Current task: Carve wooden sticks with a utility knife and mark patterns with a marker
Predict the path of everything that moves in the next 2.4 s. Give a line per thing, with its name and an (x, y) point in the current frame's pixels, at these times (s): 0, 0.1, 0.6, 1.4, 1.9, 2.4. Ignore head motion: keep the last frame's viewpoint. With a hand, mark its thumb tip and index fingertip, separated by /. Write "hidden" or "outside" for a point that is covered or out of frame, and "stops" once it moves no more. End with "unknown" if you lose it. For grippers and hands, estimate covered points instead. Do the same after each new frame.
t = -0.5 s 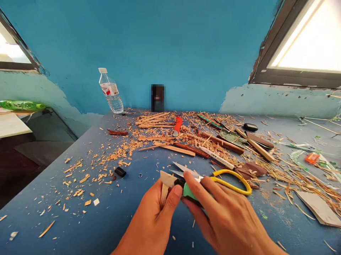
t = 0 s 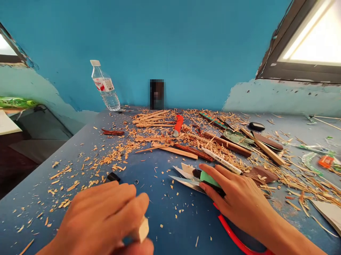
wooden stick with black wavy marking: (157, 211) (156, 210) (152, 206) (150, 215) (159, 219) (149, 215)
green and black utility knife: (209, 181) (208, 180) (208, 186) stops
right hand: (205, 182)/(200, 166) (205, 184)/(200, 168) (206, 190)/(200, 173) (204, 191)/(198, 175) (205, 193)/(199, 176) (204, 194)/(197, 177)

